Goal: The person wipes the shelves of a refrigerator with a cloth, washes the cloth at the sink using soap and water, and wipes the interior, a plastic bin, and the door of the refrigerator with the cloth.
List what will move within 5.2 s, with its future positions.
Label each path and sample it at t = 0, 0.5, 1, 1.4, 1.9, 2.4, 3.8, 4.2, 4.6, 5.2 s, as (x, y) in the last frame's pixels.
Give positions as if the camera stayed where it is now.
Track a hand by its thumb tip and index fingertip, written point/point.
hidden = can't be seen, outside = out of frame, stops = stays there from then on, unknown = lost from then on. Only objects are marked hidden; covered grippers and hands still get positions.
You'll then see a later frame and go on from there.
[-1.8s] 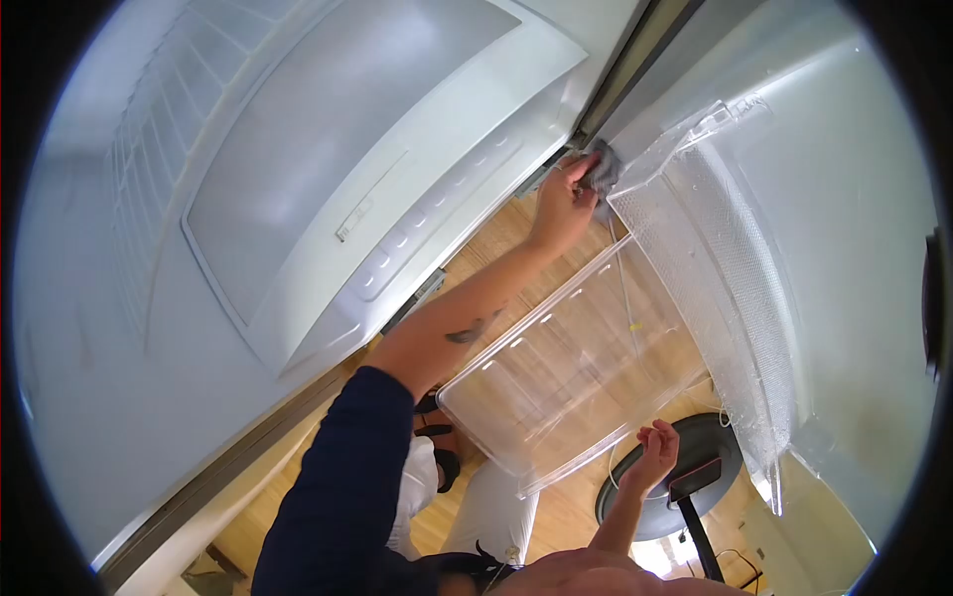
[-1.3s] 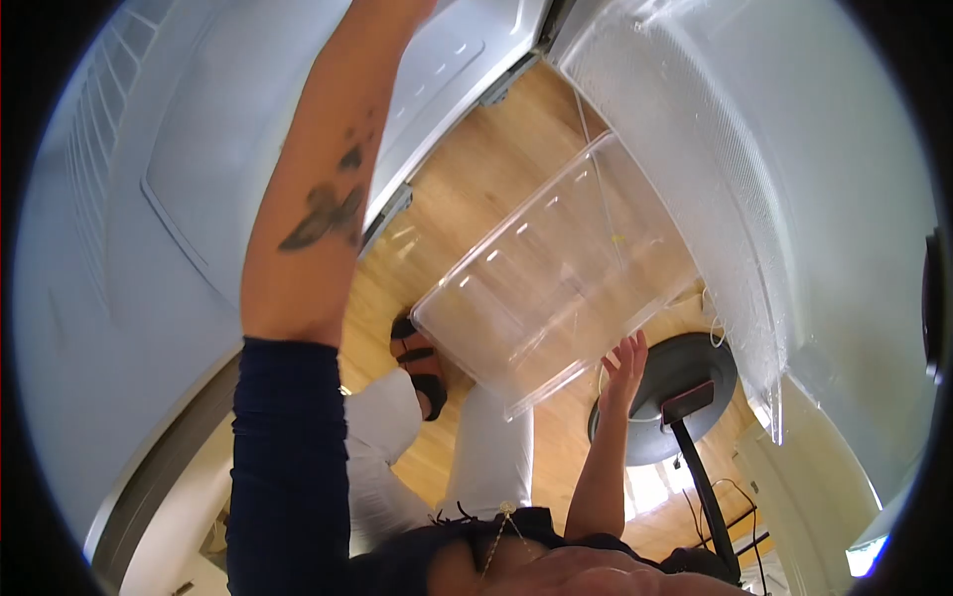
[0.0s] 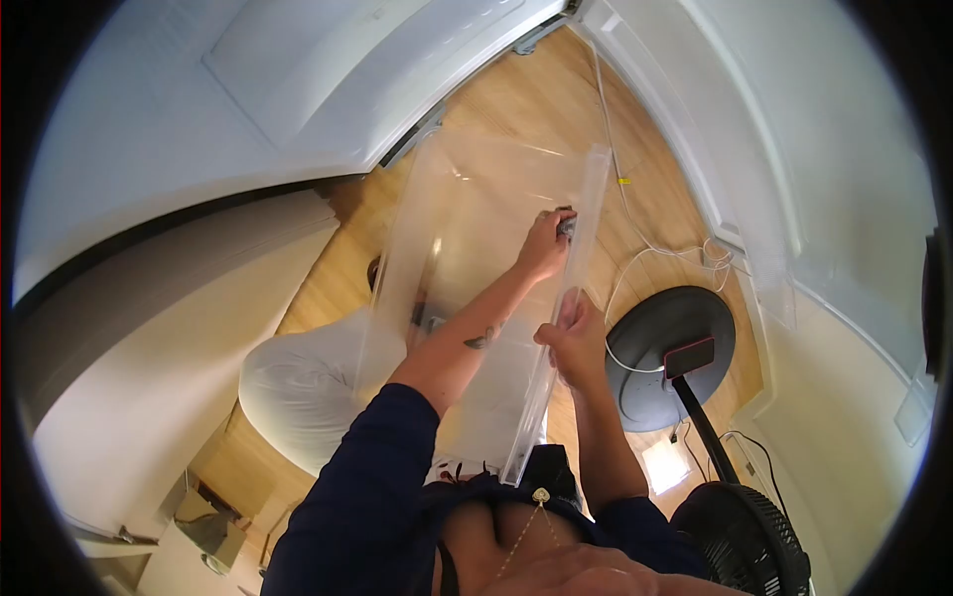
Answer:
gray cloth: (566, 223) (440, 182) (540, 227) (530, 395) (440, 241) (527, 277) (510, 401) (504, 445) (416, 504) (356, 265)
clear plastic bin: (484, 298) (496, 320) (472, 356) (479, 356) (455, 386) (454, 379) (448, 380) (451, 393) (510, 325) (439, 388)
left hand: (562, 232)/(571, 215) (461, 203)/(465, 171) (546, 254)/(556, 222) (526, 408)/(544, 393) (447, 258)/(444, 231) (530, 289)/(537, 266) (514, 417)/(532, 405) (493, 455)/(519, 448) (414, 501)/(434, 497) (402, 275)/(397, 251)
right hand: (545, 325)/(571, 318) (561, 376)/(587, 365) (544, 415)/(570, 406) (555, 403)/(575, 389) (537, 419)/(554, 408) (530, 424)/(544, 408) (525, 409)/(534, 391) (526, 418)/(533, 397) (578, 393)/(601, 398) (531, 461)/(558, 470)

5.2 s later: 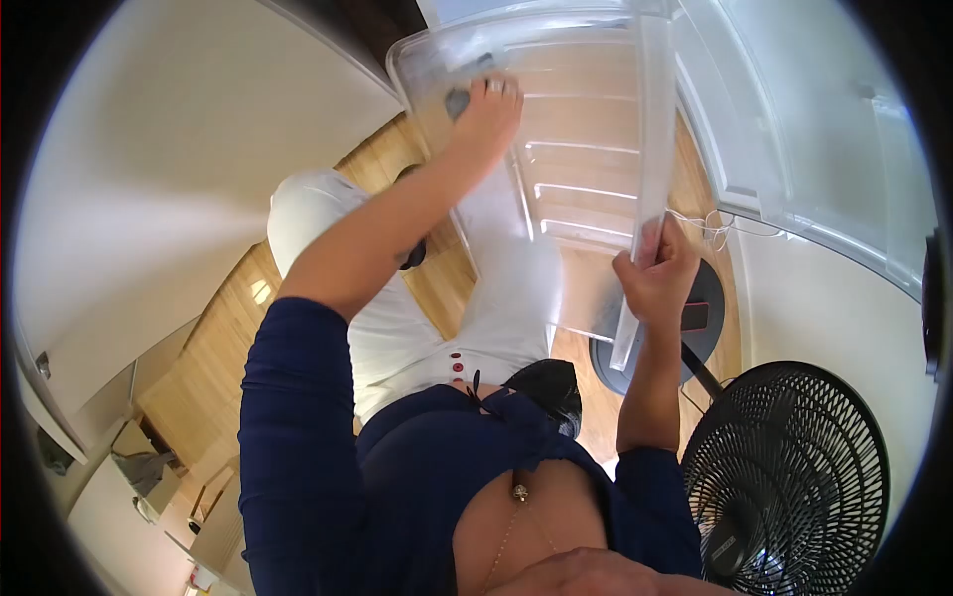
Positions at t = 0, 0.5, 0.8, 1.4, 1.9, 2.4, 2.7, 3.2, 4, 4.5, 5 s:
gray cloth: (468, 92) (502, 272) (509, 263) (549, 253) (533, 357) (530, 241) (570, 249) (525, 243) (600, 300) (527, 210) (583, 173)
clear plastic bin: (558, 156) (528, 174) (552, 169) (539, 166) (577, 177) (579, 175) (555, 165) (581, 182) (586, 184) (584, 170) (571, 160)
left hand: (506, 109)/(508, 91) (514, 286)/(517, 277) (496, 271)/(506, 267) (564, 255)/(568, 248) (535, 341)/(555, 344) (548, 241)/(552, 224) (595, 263)/(603, 240) (508, 257)/(511, 248) (589, 299)/(597, 297) (521, 203)/(539, 202) (611, 185)/(620, 179)
right hand: (626, 246)/(654, 250) (609, 265)/(630, 265) (630, 249)/(650, 252) (612, 251)/(631, 248) (648, 237)/(656, 223) (631, 234)/(651, 239) (610, 239)/(625, 230) (638, 225)/(644, 207) (641, 233)/(649, 218) (644, 220)/(649, 203) (633, 215)/(636, 198)

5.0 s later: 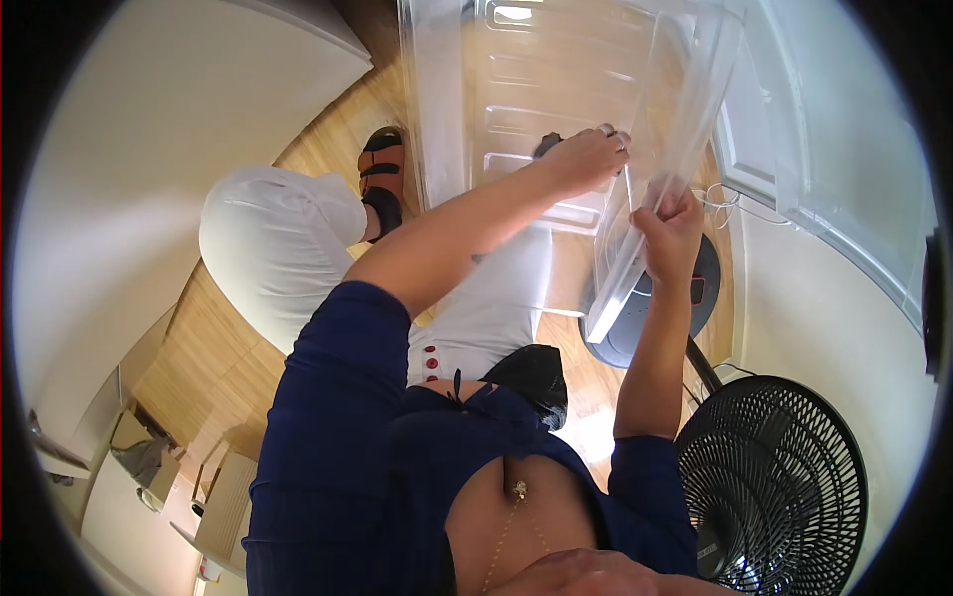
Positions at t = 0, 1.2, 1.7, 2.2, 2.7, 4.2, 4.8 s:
gray cloth: (578, 143) hidden (487, 30) (464, 242) hidden (663, 103) (583, 307)
clear plastic bin: (566, 134) (577, 147) (589, 155) (599, 168) (586, 168) (581, 148) (569, 173)
left hand: (611, 160)/(622, 154) (324, 245)/(327, 228) (488, 1)/(506, 11) (470, 210)/(478, 230) (577, 101)/(569, 79) (668, 115)/(660, 103) (564, 313)/(573, 298)
right hand: (639, 206)/(645, 187) (647, 190)/(657, 192) (667, 209)/(674, 208) (674, 208)/(678, 206) (664, 197)/(668, 193) (701, 176)/(665, 199) (698, 164)/(664, 170)

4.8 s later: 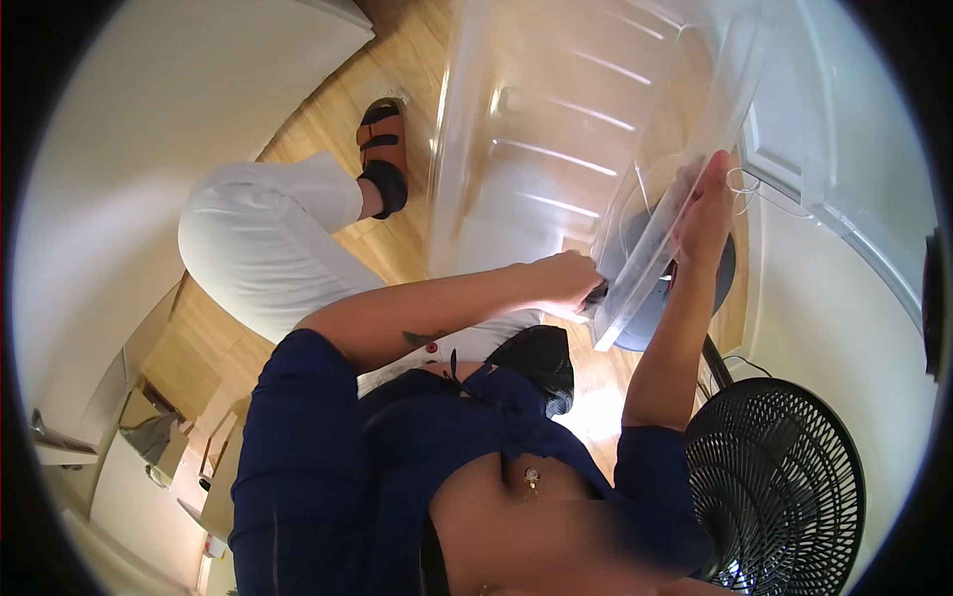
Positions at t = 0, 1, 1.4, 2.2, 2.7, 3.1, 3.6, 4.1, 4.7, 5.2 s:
gray cloth: (594, 292) (427, 112) (445, 166) (391, 108) (453, 69) (469, 70) (486, 34) outside outside outside
clear plastic bin: (584, 149) (595, 40) (598, 60) outside outside outside outside outside stops
left hand: (574, 298)/(583, 282) (422, 113)/(431, 106) (436, 142)/(443, 141) (377, 95)/(394, 97) (422, 70)/(460, 48) (444, 68)/(478, 52) (463, 32)/(490, 13) outside (434, 55)/(443, 53) (405, 73)/(410, 76)
right hand: (727, 149)/(688, 152) (708, 75)/(678, 98) (708, 91)/(681, 115) (713, 28)/(685, 47) (750, 28)/(718, 32) outside outside outside outside unknown

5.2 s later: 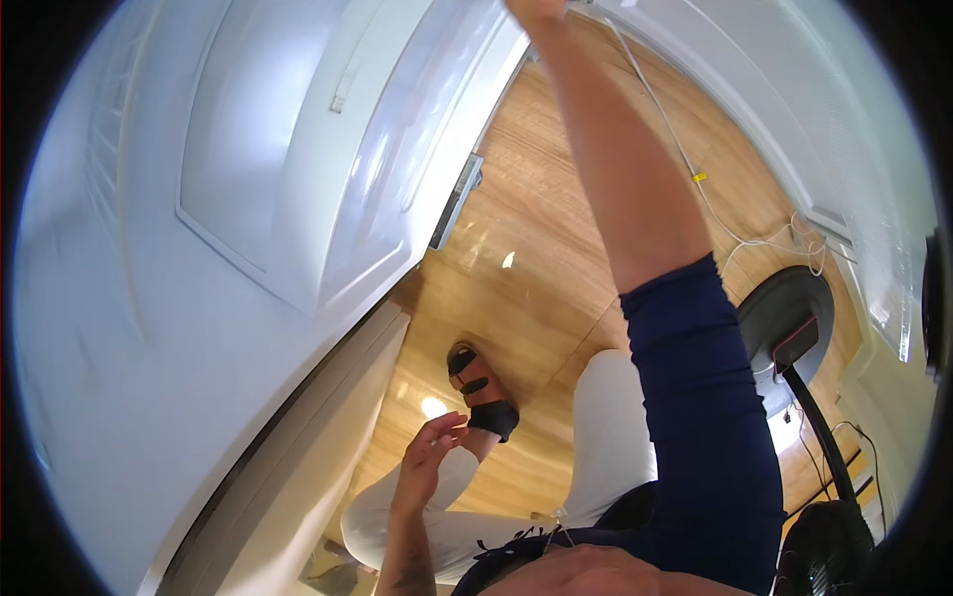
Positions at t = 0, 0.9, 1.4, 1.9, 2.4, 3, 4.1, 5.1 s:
gray cloth: (456, 67) (545, 3) (408, 250) (359, 275) (291, 314) (216, 322) (516, 72) outside
left hand: (451, 431)/(458, 410) (463, 456)/(471, 431) (492, 486)/(498, 456) (482, 524)/(489, 492) (502, 539)/(510, 506) (502, 534)/(511, 505) (504, 527)/(514, 493) (492, 493)/(497, 459)
right hand: outside (529, 17)/(520, 2) (417, 262)/(400, 252) outside (322, 320)/(288, 308) (247, 312)/(216, 301) (510, 90)/(522, 51) outside

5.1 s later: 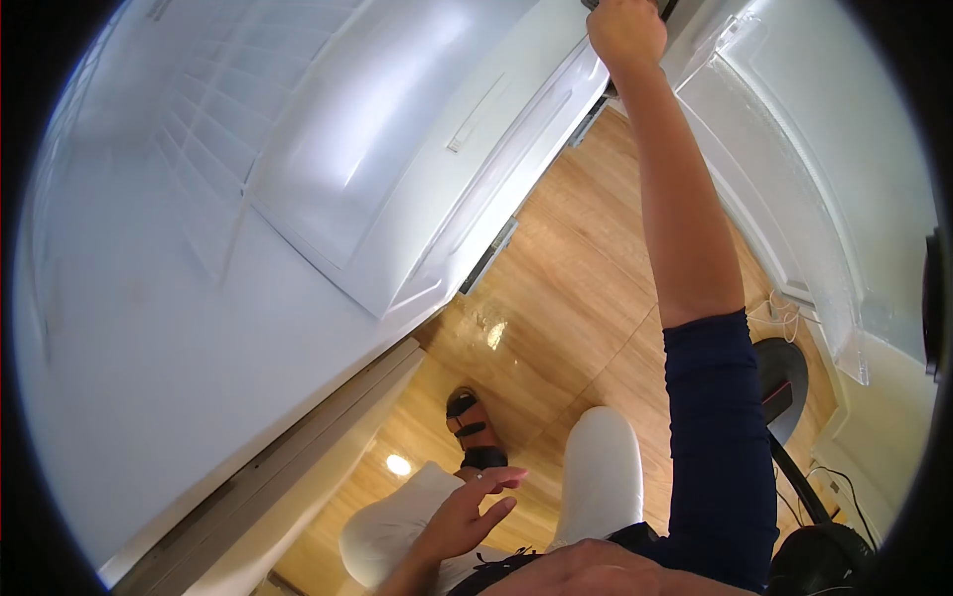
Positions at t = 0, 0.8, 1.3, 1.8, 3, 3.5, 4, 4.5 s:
gray cloth: (596, 4) (383, 315) (601, 85) (484, 232) (648, 119) (766, 248) (777, 242) (731, 168)
left hand: (515, 499)/(520, 470) (541, 528)/(549, 497) (516, 507)/(523, 477) (506, 502)/(510, 476) (528, 521)/(537, 490) (535, 512)/(543, 484) (535, 503)/(542, 475) (533, 503)/(540, 473)
right hand: (609, 5)/outside (414, 321)/(385, 303) (605, 97)/(598, 73) (492, 242)/(481, 216) (660, 133)/(652, 107) (774, 258)/(766, 237) (779, 226)/(798, 225) (738, 162)/(754, 157)

